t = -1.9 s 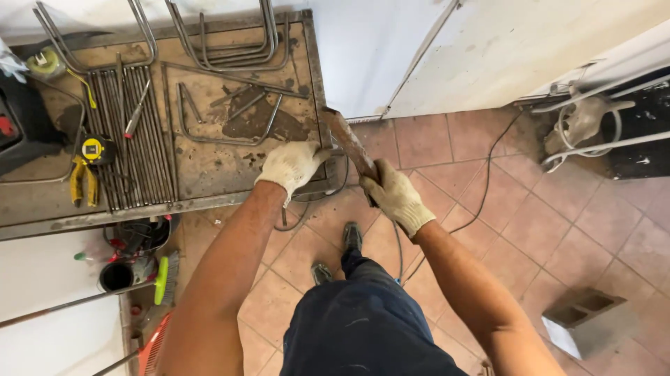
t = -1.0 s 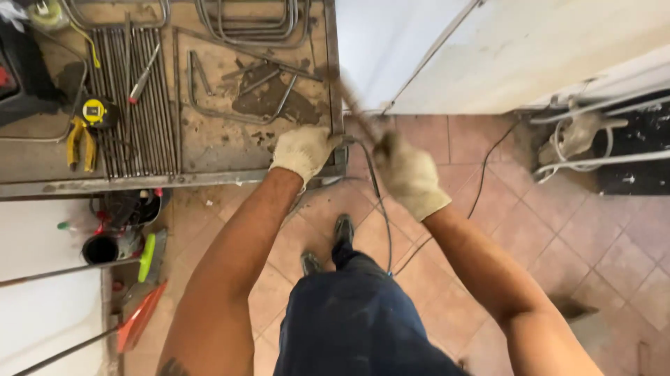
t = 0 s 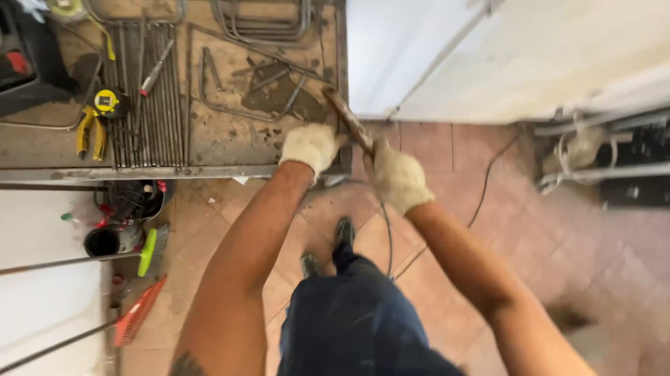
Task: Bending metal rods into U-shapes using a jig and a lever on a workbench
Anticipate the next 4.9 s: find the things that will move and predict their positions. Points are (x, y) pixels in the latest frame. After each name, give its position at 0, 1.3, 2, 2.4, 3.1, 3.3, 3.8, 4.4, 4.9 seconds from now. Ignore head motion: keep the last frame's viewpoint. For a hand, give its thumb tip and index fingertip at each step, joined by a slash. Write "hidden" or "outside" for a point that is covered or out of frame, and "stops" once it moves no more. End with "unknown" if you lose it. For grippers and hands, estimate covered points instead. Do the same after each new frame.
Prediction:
rusty metal lever bar: (361, 136) (416, 285) (380, 233) (375, 235) (366, 237) (393, 292) (411, 231) (410, 99) (334, 82)
U-shaped steel rod: (337, 141) (330, 139) (333, 139) (330, 138) (330, 142) (331, 141) (329, 144) (346, 130) (259, 88)
left hand: (345, 138)/(329, 140) (316, 133)/(303, 148) (325, 139)/(304, 148) (325, 138)/(304, 149) (325, 138)/(302, 147) (325, 140)/(301, 149) (294, 203)/(284, 171) (320, 110)/(313, 116) (224, 64)/(229, 76)
right hand: (361, 154)/(376, 155) (410, 269)/(404, 270) (379, 212)/(370, 216) (375, 209)/(367, 215) (364, 243)/(369, 235) (383, 292)/(389, 276) (392, 237)/(401, 229) (394, 102)/(395, 92) (364, 104)/(353, 95)

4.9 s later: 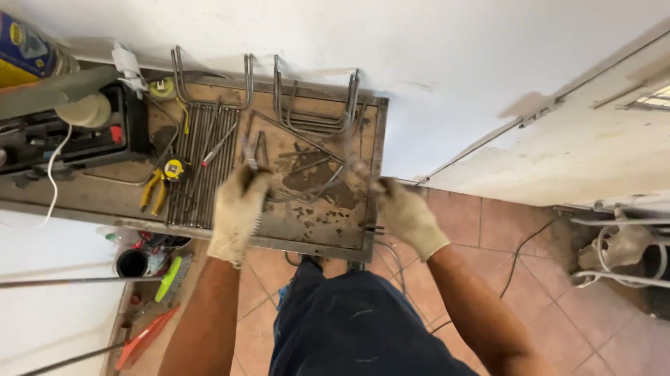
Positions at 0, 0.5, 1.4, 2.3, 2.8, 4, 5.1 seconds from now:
rusty metal lever bar: (366, 178) (318, 213) stops
U-shaped steel rod: (298, 195) (280, 147) (320, 129) (321, 133) (316, 131) (313, 136) hidden
left hand: (274, 176)/(275, 181) (259, 118)/(260, 130) (288, 98)/(291, 81) (299, 118)/(295, 120) (291, 123)/(287, 121) (285, 125)/(282, 127) (284, 97)/(275, 89)
right hand: (390, 211)/(381, 199) (312, 184)/(326, 176) (339, 128)/(359, 127) (353, 133)/(367, 135) (338, 135)/(357, 136) (338, 140)/(357, 143) (334, 108)/(345, 111)

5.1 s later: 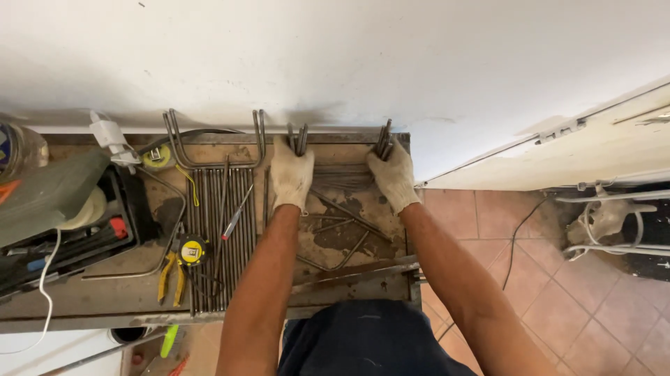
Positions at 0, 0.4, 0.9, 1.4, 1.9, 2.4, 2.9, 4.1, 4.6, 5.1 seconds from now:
rusty metal lever bar: (361, 273) (361, 273) (361, 273) (361, 273) (361, 273) (361, 273) (373, 280) (458, 279) (453, 295) (456, 305)
U-shaped steel rod: (309, 262) (309, 262) (309, 262) (309, 262) (294, 270) (324, 237) (298, 274) (414, 287) stops
bunch of U-shaped steel rods: (340, 175) (339, 147) (336, 154) stops
left hand: (310, 154)/(295, 143) (315, 137)/(292, 121) (312, 144)/(284, 126) (275, 210)/(272, 211) (297, 222)/(295, 221) (308, 277)/(301, 242) (285, 287)/(286, 275) (409, 292)/(394, 293) stops
right hand: (364, 158)/(374, 156) (358, 152)/(373, 137) (360, 151)/(377, 134) (366, 227)/(367, 214) (358, 241)/(354, 234) (382, 263)/(388, 248) (376, 288)/(371, 267) (449, 295)/(453, 285) (463, 326)/(466, 296) (448, 352)/(468, 327)

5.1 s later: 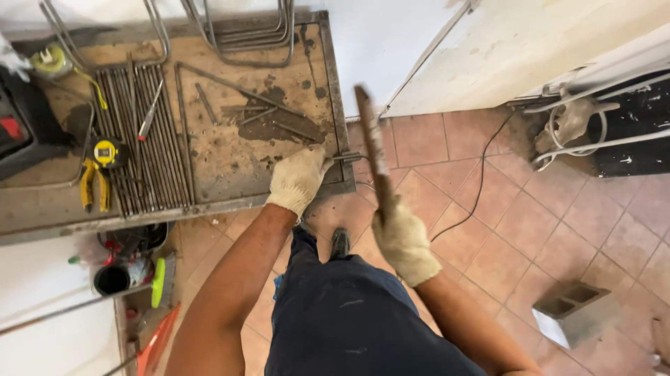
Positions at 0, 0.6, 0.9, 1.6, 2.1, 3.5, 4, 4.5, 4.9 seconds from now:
rusty metal lever bar: (381, 172) (377, 178) (381, 182) (448, 284) (410, 246) (379, 264) (415, 215) (367, 143) (379, 134)
U-shaped steel rod: (333, 159) (331, 161) (332, 160) (333, 159) (337, 160) (336, 160) (336, 158) (343, 148) (330, 156)
left hand: (328, 164)/(318, 165) (329, 167)/(318, 167) (331, 163)/(318, 167) (328, 161)/(314, 170) (332, 167)/(315, 169) (333, 164)/(311, 168) (328, 162)/(314, 162) (366, 145)/(343, 142) (295, 159)/(312, 157)
right hand: (374, 216)/(396, 193) (369, 205)/(378, 188) (372, 201)/(382, 199) (448, 286)/(442, 294) (400, 251)/(393, 248) (375, 269)/(370, 270) (393, 237)/(401, 221) (359, 159)/(357, 151) (368, 153)/(369, 146)

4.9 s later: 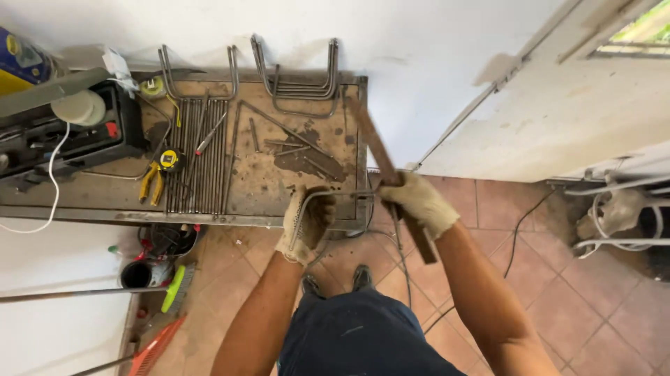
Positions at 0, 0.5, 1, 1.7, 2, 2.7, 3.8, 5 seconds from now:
rusty metal lever bar: (392, 180) (400, 181) (414, 204) (396, 200) (403, 194) (398, 213) (424, 329) (379, 287)
U-shaped steel rod: (345, 192) (362, 197) (358, 197) (357, 197) stops
left hand: (314, 189)/(330, 191) (353, 191)/(352, 180) (357, 199)/(354, 201) (345, 194)/(335, 198) (341, 195)/(331, 200) (336, 200)/(327, 204) (342, 199)/(327, 203) (344, 197)/(325, 202)
right hand: (378, 194)/(381, 189) (377, 191)/(380, 191) (397, 211)/(398, 212) (384, 206)/(387, 210) (398, 211)/(410, 197) (378, 225)/(391, 219) (417, 320)/(417, 305) (379, 266)/(374, 269)

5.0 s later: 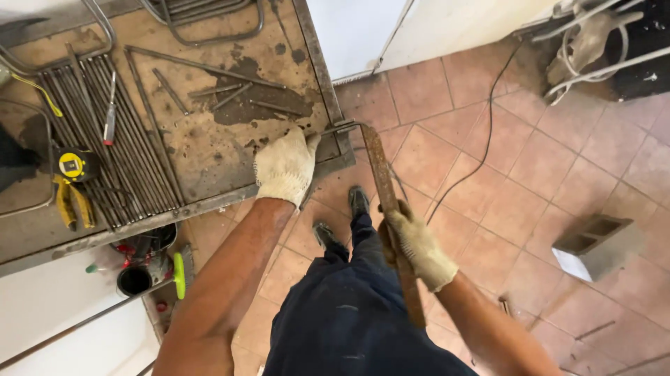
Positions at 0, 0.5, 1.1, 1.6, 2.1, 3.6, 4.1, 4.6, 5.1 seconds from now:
rusty metal lever bar: (393, 225) (405, 252) (419, 259) (403, 235) (394, 245) (412, 93) outside (201, 137) (213, 118)
U-shaped steel rod: (327, 132) (326, 135) (327, 138) (325, 130) (324, 132) (369, 117) (265, 90) (179, 84) (195, 52)
left hand: (317, 135)/(297, 150) (316, 137)/(296, 147) (313, 145)/(296, 151) (318, 137)/(297, 149) (319, 137)/(295, 150) (372, 120)/(345, 131) (205, 86)/(214, 115) (75, 46)/(119, 83) outside/(145, 27)
right hand: (386, 204)/(381, 207) (394, 233)/(392, 217) (399, 232)/(396, 217) (390, 208)/(387, 206) (382, 209)/(377, 214) (394, 108)/(386, 80) (339, 48)/outside (239, 139)/(243, 117) outside

